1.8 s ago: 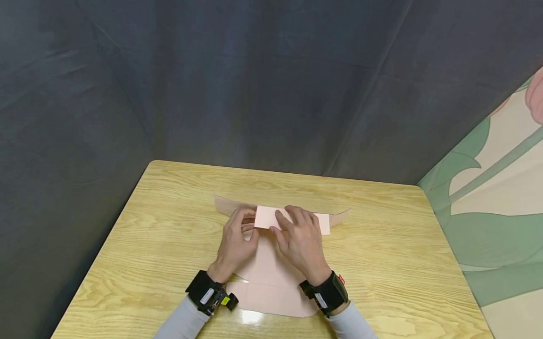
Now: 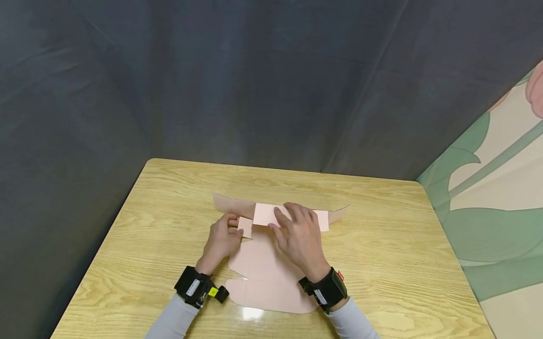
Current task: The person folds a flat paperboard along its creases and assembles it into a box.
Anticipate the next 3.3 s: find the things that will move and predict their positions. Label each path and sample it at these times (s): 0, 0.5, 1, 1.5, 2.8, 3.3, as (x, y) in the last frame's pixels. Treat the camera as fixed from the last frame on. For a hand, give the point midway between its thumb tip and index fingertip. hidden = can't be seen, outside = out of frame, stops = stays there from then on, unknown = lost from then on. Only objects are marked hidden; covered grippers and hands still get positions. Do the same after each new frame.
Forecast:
left hand: (247, 223) (256, 225) (259, 226) (262, 227) (244, 203) (243, 203)

